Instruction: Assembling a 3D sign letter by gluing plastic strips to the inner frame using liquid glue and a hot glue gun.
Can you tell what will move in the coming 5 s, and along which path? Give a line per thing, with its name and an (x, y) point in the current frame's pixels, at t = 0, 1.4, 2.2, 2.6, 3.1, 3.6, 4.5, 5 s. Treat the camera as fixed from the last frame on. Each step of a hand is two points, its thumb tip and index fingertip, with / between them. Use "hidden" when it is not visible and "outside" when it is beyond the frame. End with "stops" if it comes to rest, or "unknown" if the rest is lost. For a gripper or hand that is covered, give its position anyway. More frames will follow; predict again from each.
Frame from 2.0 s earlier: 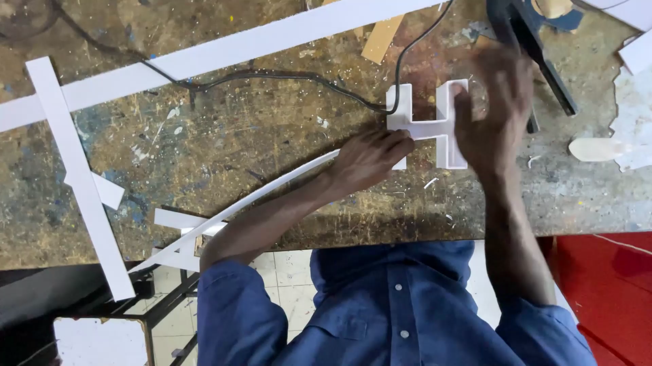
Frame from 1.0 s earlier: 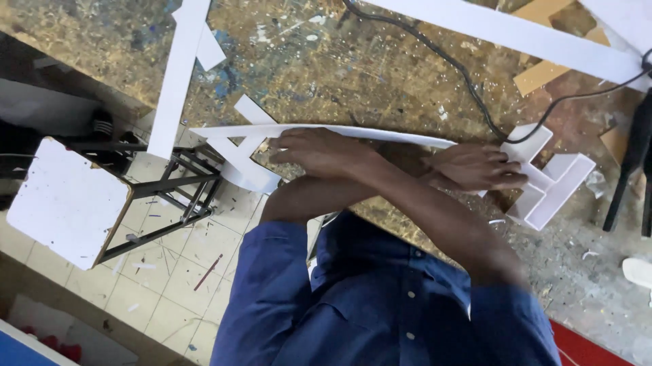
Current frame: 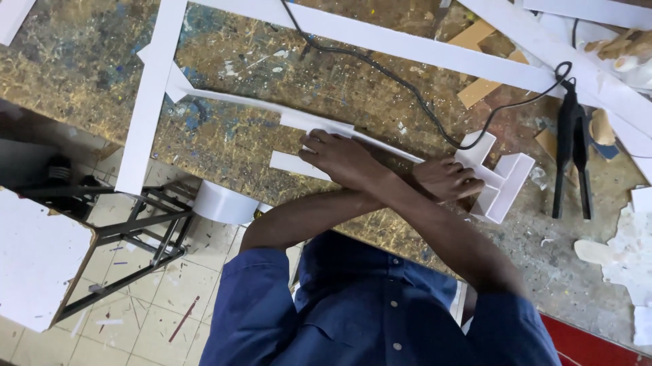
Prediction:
white 3D letter H with raised walls: (490, 178) (474, 182) (472, 183) (482, 183) stops
long narrow flexible white strip: (301, 116) (286, 150) (305, 143) (321, 140) (336, 121) (341, 116) (351, 104) (359, 108)
flat white letter H cutout: (311, 145) (387, 92) (509, 57) stops
left hand: (459, 184)/(461, 178) (444, 194)/(462, 192) (430, 187)/(452, 179) (437, 181)/(452, 184) (444, 177)/(468, 177) (446, 173)/(464, 178) (450, 176)/(466, 181) (452, 178)/(463, 184)
right hand: (317, 157)/(308, 153) (427, 101)/(422, 83) (546, 210)/(553, 201) (502, 203)/(505, 192) (502, 205)/(503, 185) (499, 205)/(498, 186) (500, 190)/(497, 189) (494, 190)/(493, 191)

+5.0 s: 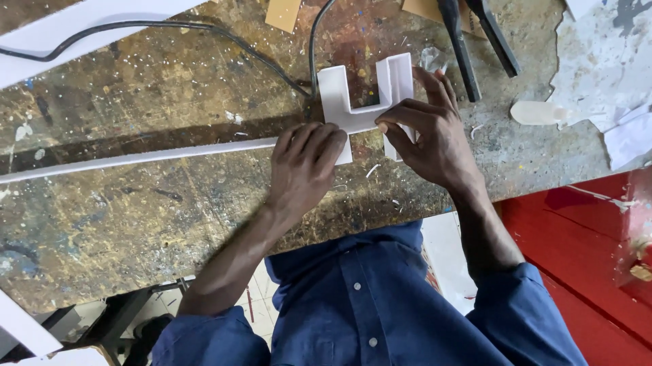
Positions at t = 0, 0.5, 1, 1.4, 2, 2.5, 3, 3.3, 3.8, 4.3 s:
long narrow flexible white strip: (143, 157) (140, 156) (138, 153) (140, 152) (140, 151) (134, 154) (109, 160) (104, 161) (103, 155) (111, 150)
black corded heating tongs: (469, 28) (469, 28) (469, 28) (469, 28) (469, 28) (466, 28) (492, 80) (529, 155) (405, 154) (406, 136)
left hand: (327, 138)/(342, 140) (330, 136)/(338, 141) (340, 131)/(340, 137) (338, 132)/(338, 137) (338, 132)/(338, 139) (336, 133)/(337, 139) (337, 133)/(337, 139) (331, 133)/(334, 141) (336, 139)/(337, 140) (298, 131)/(308, 141)
right hand: (380, 125)/(379, 126) (386, 124)/(380, 119) (382, 121)/(378, 122) (382, 122)/(378, 123) (381, 121)/(378, 123) (435, 29)/(443, 15) unknown

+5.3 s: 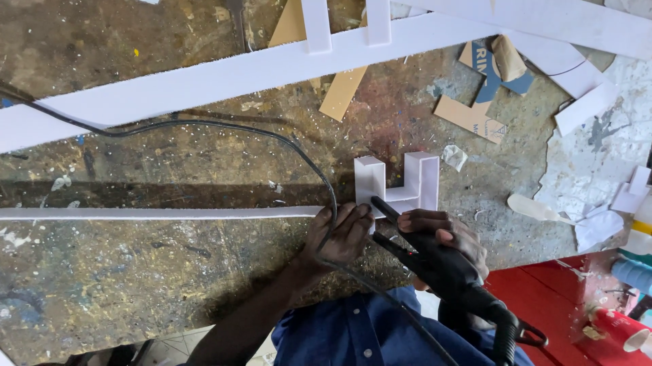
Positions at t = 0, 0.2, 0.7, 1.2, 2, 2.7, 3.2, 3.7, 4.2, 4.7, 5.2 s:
white 3D letter H with raised walls: (397, 198) (397, 199) (395, 200) (396, 192) (396, 207) (395, 206) (402, 223) (403, 232) (404, 230) (400, 212) (388, 200)
long narrow flexible white strip: (163, 213) (163, 214) (156, 215) (152, 205) (144, 236) (144, 233) (146, 242) (147, 236) (146, 232) (146, 209) (133, 247)
black corded heating tongs: (443, 264) (443, 265) (439, 268) (435, 260) (425, 237) (423, 229) (431, 236) (436, 240) (439, 241) (433, 236) (561, 197)
left hand: (375, 226)/(368, 221) (371, 224)/(365, 220) (362, 228)/(360, 211) (333, 200)/(350, 196) (384, 220)/(377, 212) (379, 213)/(377, 202) (393, 228)/(380, 221) (398, 236)/(390, 220) (392, 233)/(403, 213) (382, 212)/(394, 194) (344, 211)/(353, 211)
right hand: (412, 292)/(438, 234) (411, 292)/(437, 235) (411, 294)/(436, 234) (411, 283)/(433, 227) (409, 279)/(416, 225) (409, 277)/(417, 229) (417, 284)/(426, 234) (410, 285)/(422, 239) (413, 286)/(423, 243) (406, 285)/(414, 239) (547, 245)/(573, 183)

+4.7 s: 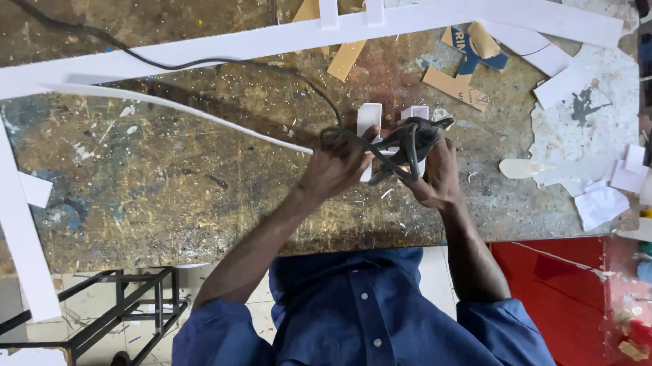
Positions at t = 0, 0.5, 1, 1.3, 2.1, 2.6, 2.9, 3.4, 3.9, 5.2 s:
white 3D letter H with raised walls: (391, 145) (383, 143) (382, 146) (382, 167) (380, 174) stops
long narrow flexible white strip: (188, 110) (171, 148) (172, 151) (176, 139) (191, 127) (197, 127) (198, 127) (201, 129) (204, 132) (198, 125)
black corded heating tongs: (414, 140) (498, 60) (475, 67) stops
left hand: (377, 149)/(385, 125) (345, 153)/(353, 153) (352, 157)/(357, 152) (350, 164)/(361, 151) (353, 161)/(365, 161) (353, 161)/(358, 168) (352, 162)/(363, 166) (347, 163)/(361, 166) (359, 159)/(363, 159) (363, 160)/(354, 164)
right hand: (387, 168)/(395, 132) (483, 81)/(497, 33) (408, 114)/(403, 88) (390, 175)/(397, 157) (384, 182)/(380, 159) (378, 193)/(378, 149) (373, 189)/(377, 154) (378, 191)/(373, 149) (380, 190)/(373, 148) (377, 192)/(373, 144)

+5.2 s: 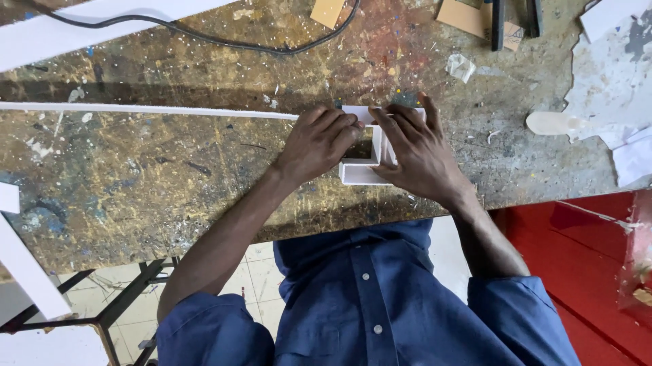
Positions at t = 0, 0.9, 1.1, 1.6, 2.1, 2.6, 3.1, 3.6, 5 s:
long narrow flexible white strip: (153, 110) (172, 109) (174, 106) (191, 98) (202, 94) (203, 92) (194, 88) (194, 78) (184, 90)
small translucent glue bottle: (549, 123) (558, 118) (521, 95) (431, 107) (426, 104) (429, 95) (424, 85) (409, 85) (399, 87)
left hand: (362, 131)/(351, 136) (351, 130)/(352, 127) (349, 131)/(354, 127) (357, 133)/(352, 136) (356, 139)/(349, 144) (359, 138)/(353, 142) (361, 139)/(352, 146) (364, 133)/(355, 141) (347, 140)/(348, 144)
right hand: (380, 165)/(372, 108) (546, 111)/(571, 102) (508, 108)/(544, 78) (418, 108)/(427, 86) (413, 101)/(421, 88) (418, 96)/(425, 79) (410, 85)/(418, 73) (395, 89)/(402, 71) (388, 96)/(392, 74)

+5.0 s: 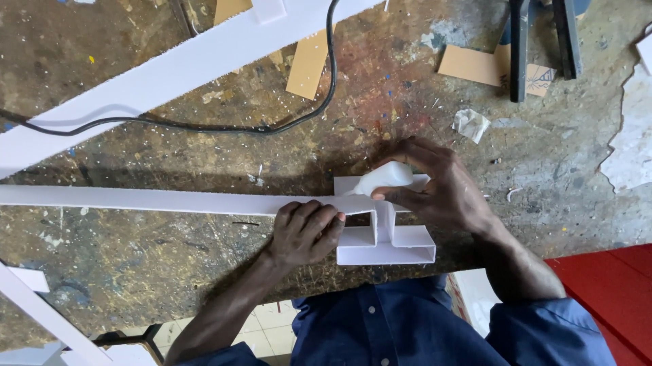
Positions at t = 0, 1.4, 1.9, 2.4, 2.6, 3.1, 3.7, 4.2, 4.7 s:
white 3D letter H with raised walls: (384, 221) (379, 223) (376, 227) (377, 232) (379, 234) (383, 230) (383, 231) (405, 207) (402, 190)
long narrow flexible white strip: (158, 200) (130, 212) (128, 208) (124, 211) (123, 217) (133, 212) (129, 220) (144, 212) (148, 206)
small translucent glue bottle: (385, 178) (515, 148) stops
left hand: (337, 214)/(339, 220) (333, 200)/(337, 200) (334, 207)/(335, 211) (339, 213)/(335, 219) (338, 214)/(333, 223) (342, 201)/(337, 211) (336, 213)/(336, 222) (353, 187)/(356, 188) (353, 179)/(354, 184)
right hand: (372, 194)/(376, 165) (370, 207)/(368, 207) (369, 205)/(369, 213) (367, 208)/(369, 214) (368, 208)/(372, 216) (368, 209)/(372, 217) (370, 210)/(371, 215) (391, 187)/(391, 189) (530, 168)/(579, 165)

